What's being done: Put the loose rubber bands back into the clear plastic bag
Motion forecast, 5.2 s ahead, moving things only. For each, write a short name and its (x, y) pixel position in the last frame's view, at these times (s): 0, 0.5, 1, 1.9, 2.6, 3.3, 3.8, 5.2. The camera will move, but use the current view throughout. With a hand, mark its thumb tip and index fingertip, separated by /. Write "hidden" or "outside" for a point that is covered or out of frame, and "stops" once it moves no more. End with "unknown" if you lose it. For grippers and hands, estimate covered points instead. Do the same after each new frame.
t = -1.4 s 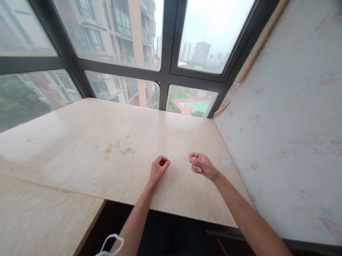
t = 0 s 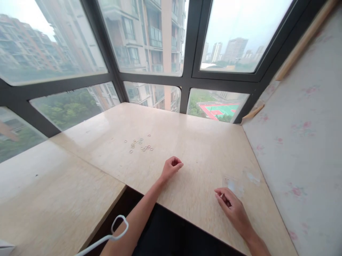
small rubber band: hidden hidden hidden (134, 140) (186, 150) (232, 177) hidden hidden
left hand: (183, 164)/(180, 165) (140, 146)/(141, 145) (130, 147)/(135, 145) (134, 142)/(134, 140) (186, 148)/(185, 145) (230, 176)/(233, 179) (219, 170)/(220, 172) unknown
right hand: (218, 195)/(216, 194) (218, 198)/(217, 197) (216, 198)/(217, 198) (215, 197)/(216, 197) (219, 195)/(215, 194) (219, 198)/(214, 195) (214, 196)/(215, 200) (149, 155)/(150, 150)

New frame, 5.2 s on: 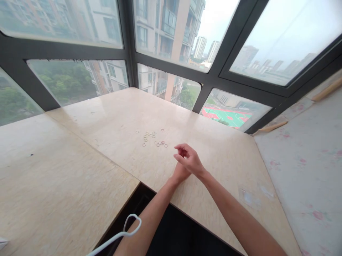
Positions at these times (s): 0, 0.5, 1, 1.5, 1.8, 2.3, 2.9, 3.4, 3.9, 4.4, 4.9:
small rubber band: (144, 145) (145, 146) (148, 148) (179, 151) (218, 160) (269, 180) hidden hidden hidden hidden hidden
right hand: (176, 154)/(175, 149) (148, 146)/(144, 143) (148, 149)/(146, 146) (181, 151)/(179, 147) (221, 161)/(218, 157) (271, 179)/(268, 175) (262, 200)/(255, 196) (245, 210)/(240, 207) stops

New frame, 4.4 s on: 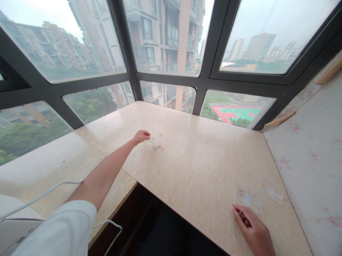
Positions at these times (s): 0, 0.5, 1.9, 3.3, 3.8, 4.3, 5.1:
small rubber band: hidden (152, 142) (239, 170) hidden hidden hidden hidden
left hand: (150, 140)/(150, 137) (150, 143)/(154, 140) (238, 168)/(235, 166) (183, 170)/(188, 171) (180, 171)/(184, 171) (180, 172)/(179, 174) (179, 170)/(184, 170)
right hand: (235, 213)/(233, 209) (234, 211)/(232, 208) (237, 209)/(232, 207) (218, 201)/(216, 200) (161, 143)/(159, 139) (154, 139)/(152, 140) (163, 144)/(160, 142)

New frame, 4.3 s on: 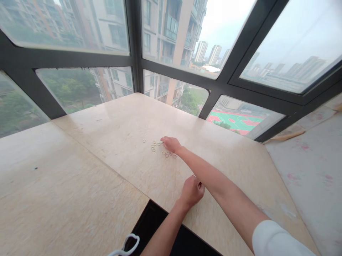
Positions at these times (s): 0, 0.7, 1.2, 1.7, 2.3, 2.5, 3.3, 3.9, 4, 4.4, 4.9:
small rubber band: hidden hidden hidden (157, 152) (214, 171) (250, 189) hidden hidden hidden hidden hidden
right hand: (165, 143)/(161, 143) (176, 150)/(171, 147) (158, 151)/(157, 149) (158, 157)/(156, 155) (217, 175)/(217, 171) (253, 191)/(253, 188) (285, 221)/(278, 205) (274, 245)/(265, 234) (274, 245)/(265, 234) (272, 247)/(265, 236) (269, 246)/(264, 237)

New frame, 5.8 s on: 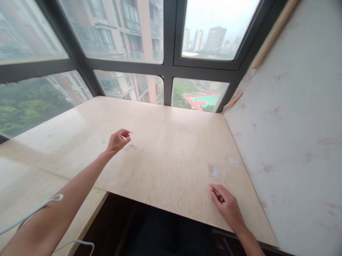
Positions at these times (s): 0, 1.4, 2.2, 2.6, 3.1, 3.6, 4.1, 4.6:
green rubber band: (122, 138) (122, 138) (122, 138) (124, 139) (127, 140) (144, 145) (206, 154) (216, 168)
left hand: (130, 138)/(131, 134) (202, 164)/(204, 164) (163, 167)/(165, 166) (162, 167)/(163, 168) (162, 166)/(164, 165) (161, 164)/(164, 162) stops
right hand: (213, 191)/(209, 187) (215, 191)/(209, 186) (137, 147)/(138, 147) (122, 140)/(120, 139) (126, 140)/(124, 139) (142, 147)/(147, 144) (207, 155)/(209, 153) (218, 169)/(218, 169)

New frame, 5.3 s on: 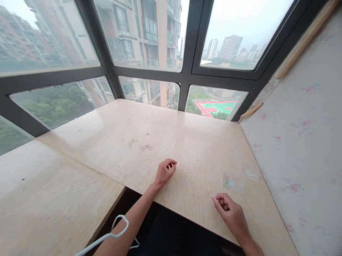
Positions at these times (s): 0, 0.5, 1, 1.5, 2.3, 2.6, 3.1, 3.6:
green rubber band: (136, 141) (135, 142) (135, 142) (139, 142) (209, 160) (229, 175) hidden hidden
left hand: (174, 164)/(176, 164) (136, 144)/(137, 142) (135, 142)/(135, 142) (139, 142)/(138, 143) (209, 159)/(207, 161) (228, 174)/(227, 176) (214, 171)/(216, 172) (169, 166)/(171, 164)

